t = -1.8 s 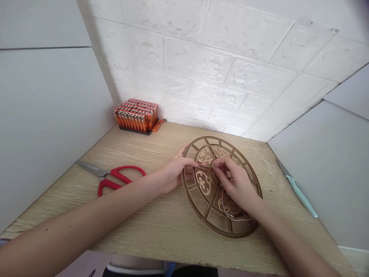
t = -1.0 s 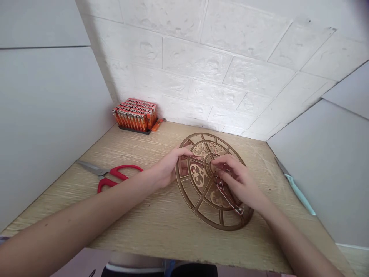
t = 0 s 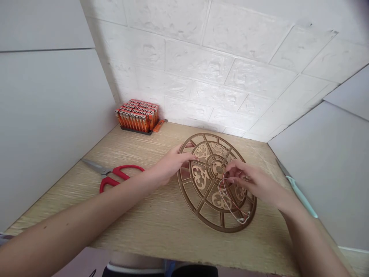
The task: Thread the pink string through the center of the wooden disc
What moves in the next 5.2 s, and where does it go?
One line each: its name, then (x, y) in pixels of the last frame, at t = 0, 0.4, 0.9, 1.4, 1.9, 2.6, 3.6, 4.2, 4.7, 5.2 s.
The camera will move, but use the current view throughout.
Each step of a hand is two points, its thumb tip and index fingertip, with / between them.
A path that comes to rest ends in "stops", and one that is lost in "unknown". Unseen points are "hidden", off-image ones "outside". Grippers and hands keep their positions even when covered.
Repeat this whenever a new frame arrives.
round carved wooden disc: (217, 178) (219, 174) (223, 174) (225, 187) (224, 189) (225, 189) (232, 195) (229, 192) stops
thin pink string: (228, 200) (231, 188) (227, 190) (211, 193) (230, 193) (226, 210) (226, 215) (229, 210) (225, 200) (231, 203)
left hand: (200, 156)/(199, 147) (201, 153)/(198, 144) (204, 154)/(199, 145) (205, 161)/(201, 158) (204, 164)/(196, 161) (207, 167)/(207, 166) (214, 173)/(215, 179) (206, 162)/(205, 168) (205, 158)/(204, 164) (204, 157)/(203, 163)
right hand: (231, 177)/(227, 175) (236, 167)/(231, 160) (241, 162)/(239, 157) (232, 166)/(231, 158) (234, 159)/(232, 155) (217, 170)/(216, 165) (214, 174)/(212, 169) (214, 178)/(208, 166) (220, 174)/(211, 166) (221, 174)/(216, 174)

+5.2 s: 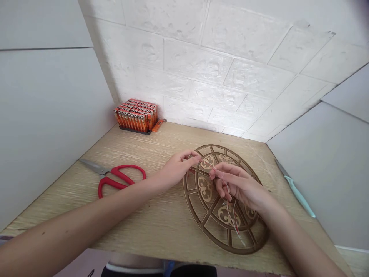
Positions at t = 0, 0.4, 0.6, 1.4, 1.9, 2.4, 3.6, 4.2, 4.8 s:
round carved wooden disc: (225, 190) (224, 188) (224, 188) (223, 185) (228, 191) (225, 188) (224, 188) (217, 181) (218, 180)
thin pink string: (229, 203) (228, 198) (221, 189) (237, 177) (215, 174) (212, 170) (215, 167) (218, 159) (218, 160)
left hand: (202, 157)/(202, 163) (198, 154)/(197, 160) (198, 152)/(197, 159) (198, 158)/(196, 163) (205, 170)/(203, 176) (199, 159)/(198, 167) (197, 158)/(196, 166) (195, 156)/(192, 162) (195, 156)/(192, 163)
right hand: (219, 174)/(214, 174) (218, 185)/(208, 172) (221, 183)/(209, 168) (237, 172)/(231, 156) (219, 170)/(217, 154) (220, 169)/(218, 157) (224, 173)/(220, 163) (230, 166)/(224, 164) (229, 166)/(222, 161)

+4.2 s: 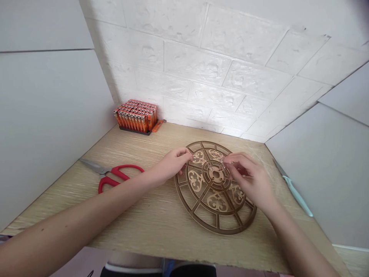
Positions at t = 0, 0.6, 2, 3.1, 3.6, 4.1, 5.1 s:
thin pink string: (217, 159) (217, 160) (217, 163) (223, 164) (215, 179) (215, 170) (209, 175)
left hand: (194, 156)/(191, 162) (194, 156)/(191, 163) (196, 154)/(194, 156) (210, 186)/(210, 185) (212, 171)/(213, 155) (209, 162)/(208, 162) (203, 154)/(199, 161)
right hand: (229, 166)/(223, 164) (228, 166)/(221, 161) (222, 169)/(220, 160) (219, 180)/(212, 169) (216, 181)/(216, 192) (231, 167)/(225, 175) (216, 175)/(211, 161)

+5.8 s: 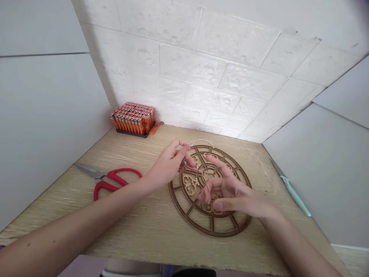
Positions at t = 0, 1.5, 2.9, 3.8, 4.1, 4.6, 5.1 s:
thin pink string: (199, 167) (212, 172) (200, 147) (212, 157) (207, 163) (213, 145) (211, 145)
left hand: (192, 146)/(190, 151) (211, 174)/(209, 181) (194, 145)/(195, 151) (196, 147)/(196, 154) (200, 153)/(200, 159) (192, 144)/(192, 151) (187, 139)/(187, 144)
right hand: (216, 207)/(208, 158) (221, 174)/(216, 165) (230, 163)/(227, 154) (223, 180)/(211, 180) (217, 185)/(205, 189) (230, 166)/(224, 180) (240, 156)/(236, 158)

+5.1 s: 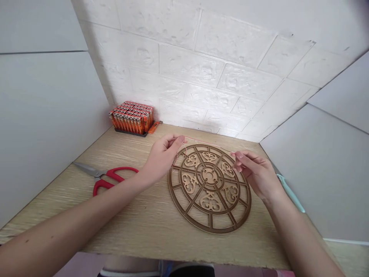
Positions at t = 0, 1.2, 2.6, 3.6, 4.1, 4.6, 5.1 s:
thin pink string: (210, 144) (212, 147) (214, 144) (212, 145) (206, 144) (202, 167) (213, 163)
left hand: (186, 138)/(186, 143) (190, 143)/(191, 149) (190, 141)/(189, 147) (190, 141)/(189, 147) (202, 157)/(203, 161) (206, 161)/(215, 166) (201, 160)/(212, 160)
right hand: (238, 155)/(234, 156) (243, 151)/(244, 169) (245, 149)/(247, 164) (238, 153)/(237, 155) (224, 171)/(221, 172) (218, 178)/(216, 180) (226, 163)/(224, 165)

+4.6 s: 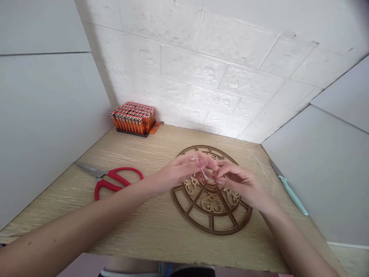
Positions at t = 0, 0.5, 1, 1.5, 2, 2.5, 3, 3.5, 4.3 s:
thin pink string: (204, 168) (215, 164) (219, 153) (221, 152) (221, 152) (211, 157) (208, 163) (213, 164) (221, 158)
left hand: (208, 162)/(217, 167) (203, 161)/(214, 161) (201, 158)/(198, 159) (200, 155)/(198, 156) (200, 152)/(198, 160) (198, 148)/(192, 160) (204, 157)/(200, 164) (209, 172)/(209, 171) (205, 163)/(203, 160)
right hand: (219, 179)/(218, 181) (228, 164)/(226, 166) (244, 154)/(241, 154) (252, 151)/(251, 152) (255, 151)/(254, 151) (249, 152)/(247, 154) (226, 173)/(221, 154) (226, 174)/(221, 167) (243, 154)/(241, 156)

